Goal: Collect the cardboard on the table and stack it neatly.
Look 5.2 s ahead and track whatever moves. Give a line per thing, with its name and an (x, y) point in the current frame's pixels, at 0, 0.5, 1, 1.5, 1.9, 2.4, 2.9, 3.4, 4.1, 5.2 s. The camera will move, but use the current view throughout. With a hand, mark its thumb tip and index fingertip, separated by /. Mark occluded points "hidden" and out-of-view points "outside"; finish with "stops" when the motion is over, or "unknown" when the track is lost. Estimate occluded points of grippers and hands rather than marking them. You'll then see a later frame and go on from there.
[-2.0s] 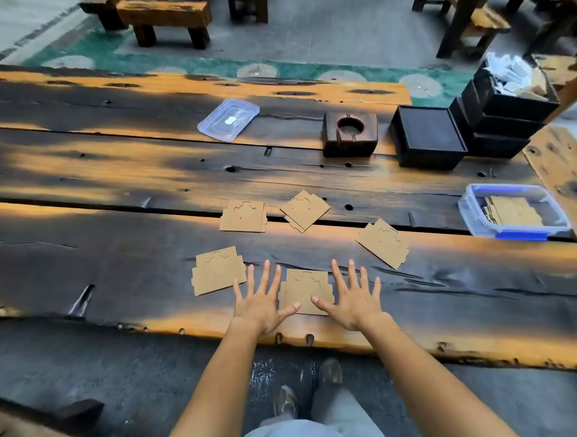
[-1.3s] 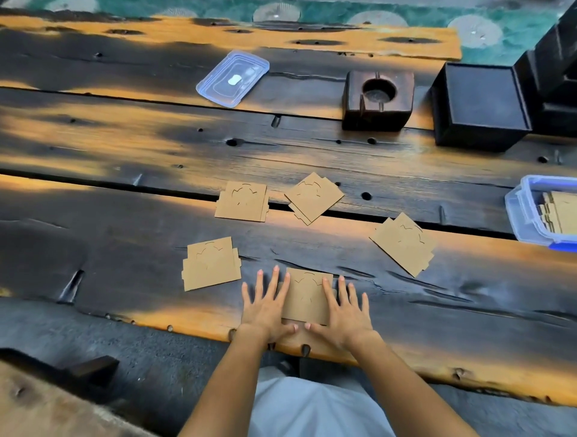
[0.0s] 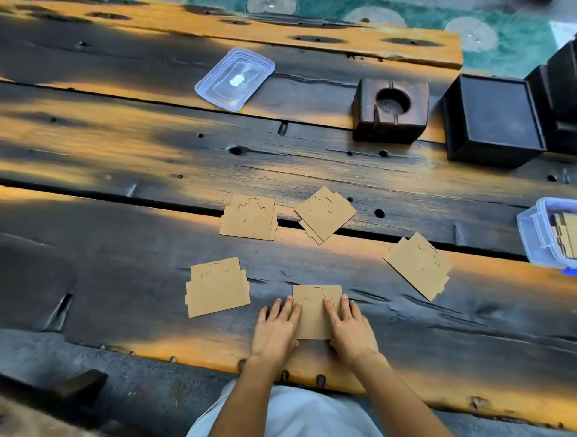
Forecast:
brown cardboard piece: (316, 312) (313, 297) (298, 294) (253, 278) (227, 277) (219, 283) (219, 286) (232, 291) (277, 311) (291, 325)
left hand: (297, 335)/(297, 296) (289, 316)/(293, 282) (278, 318)/(281, 274) (237, 303)/(235, 263) (212, 303)/(208, 262) (203, 309)/(199, 268) (201, 315)/(195, 288) (203, 311)/(211, 283) (249, 331)/(260, 298) (274, 341)/(278, 311)
right hand: (335, 333)/(329, 294) (320, 322)/(323, 282) (307, 319)/(310, 274) (265, 299)/(265, 257) (239, 296)/(238, 255) (230, 303)/(231, 261) (245, 301)/(232, 273) (244, 317)/(246, 281) (286, 342)/(294, 302) (300, 344)/(311, 314)

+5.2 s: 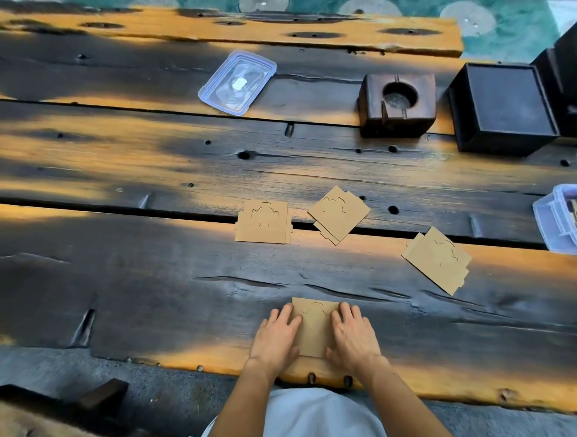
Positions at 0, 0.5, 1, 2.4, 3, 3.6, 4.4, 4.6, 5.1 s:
brown cardboard piece: (263, 222) (263, 222) (265, 221) (270, 228) (287, 252) (306, 274) (315, 315) (317, 320) (316, 327)
left hand: (299, 345)/(300, 314) (272, 285)/(269, 249) (251, 248)/(251, 208) (257, 246)/(254, 216) (272, 271)/(269, 237) (292, 296)/(288, 260) (299, 340)/(296, 301) (300, 346)/(298, 306) (289, 352)/(301, 313)
right hand: (326, 346)/(334, 315) (298, 284)/(308, 257) (277, 249)/(283, 212) (285, 247)/(282, 211) (301, 273)/(301, 236) (322, 300)/(322, 260) (332, 344)/(332, 302) (335, 350)/(333, 311) (347, 352)/(334, 319)

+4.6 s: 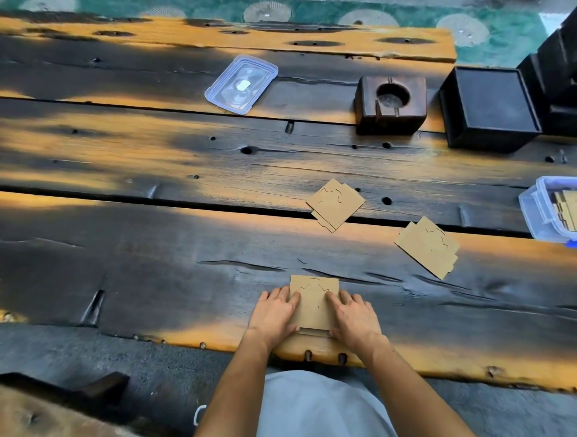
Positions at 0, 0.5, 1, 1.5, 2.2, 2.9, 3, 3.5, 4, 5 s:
brown cardboard piece: (334, 205) (334, 205) (334, 205) (334, 205) (330, 203) (333, 207) (333, 207) (332, 211) (331, 212) (315, 269)
left hand: (297, 324)/(296, 287) (287, 330)/(299, 294) (292, 326)/(301, 290) (328, 265)/(312, 247) (346, 232)/(332, 214) (329, 225)/(324, 205) (327, 226)/(324, 205) (319, 228)/(320, 193) (322, 224)/(320, 194) (305, 290)/(303, 253)
right hand: (331, 327)/(329, 292) (342, 330)/(330, 300) (336, 334)/(329, 300) (333, 278)/(345, 256) (343, 205)/(342, 186) (355, 216)/(355, 209) (356, 214)/(356, 209) (350, 229)/(349, 191) (348, 224)/(347, 190) (333, 288)/(334, 247)

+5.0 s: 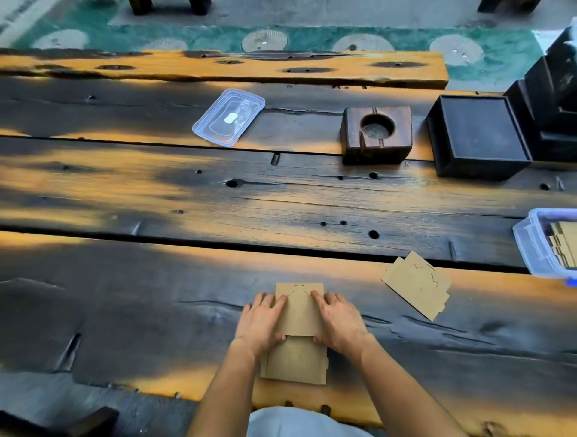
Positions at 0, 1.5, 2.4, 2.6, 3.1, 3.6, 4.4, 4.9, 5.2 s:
brown cardboard piece: (298, 309) (293, 349) (267, 342) (267, 342) (267, 342) (267, 342) (267, 342) hidden hidden
brown cardboard piece: (417, 285) (417, 285) (412, 283) (411, 287) (412, 290) (404, 299) (310, 330) (291, 345) (292, 347)
left hand: (285, 335)/(284, 294) (265, 377)/(275, 346) (384, 301)/(401, 267) (386, 291)/(411, 260) (393, 287)/(414, 261) (392, 306)/(405, 275) (297, 359)/(296, 316) (269, 375)/(270, 339) (265, 378)/(272, 343)
right hand: (314, 334)/(315, 288) (319, 376)/(312, 342) (423, 326)/(442, 294) (427, 320)/(443, 286) (425, 312)/(441, 283) (426, 322)/(434, 289) (331, 358)/(334, 315) (310, 374)/(309, 343) (323, 374)/(310, 340)

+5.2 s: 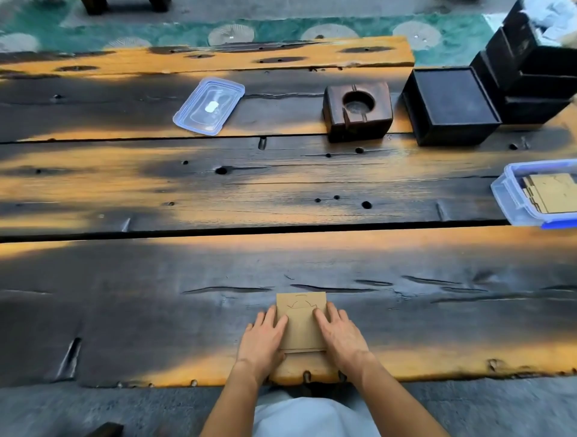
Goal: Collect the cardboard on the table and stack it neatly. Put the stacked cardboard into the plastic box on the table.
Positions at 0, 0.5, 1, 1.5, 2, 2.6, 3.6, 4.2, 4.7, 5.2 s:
brown cardboard piece: (301, 321) (303, 321) (301, 306) (307, 223) (311, 207) (311, 219) outside outside outside (576, 184)
left hand: (281, 351)/(283, 317) (298, 346)/(276, 316) (279, 310)/(275, 306) (275, 210)/(285, 214) (280, 194)/(282, 182) (282, 201)/(296, 197) outside outside outside/(576, 180) (570, 194)/(538, 187)
right hand: (337, 338)/(320, 309) (311, 343)/(329, 308) (326, 313)/(326, 300) (340, 211)/(333, 211) (339, 193)/(325, 196) (339, 208)/(332, 207) outside outside outside outside

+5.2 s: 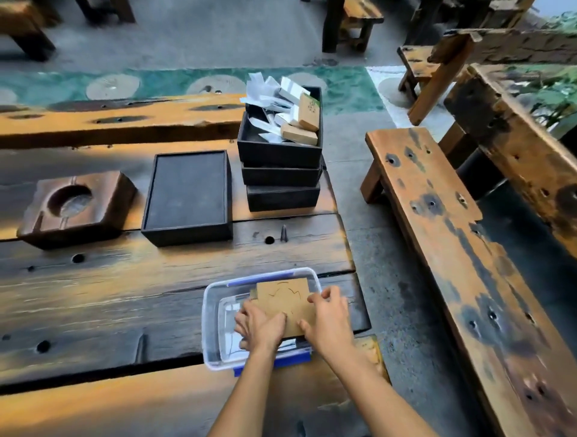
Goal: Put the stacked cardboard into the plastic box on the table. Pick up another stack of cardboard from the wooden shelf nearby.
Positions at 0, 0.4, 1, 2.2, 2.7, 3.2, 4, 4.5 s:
left hand: (281, 318)/(256, 305) (281, 312)/(255, 297) (276, 342)/(270, 300) (292, 362)/(276, 303) outside/(370, 421) outside outside outside
right hand: (298, 319)/(308, 298) (307, 334)/(312, 300) (317, 317)/(313, 297) (302, 364)/(336, 319) outside outside outside unknown

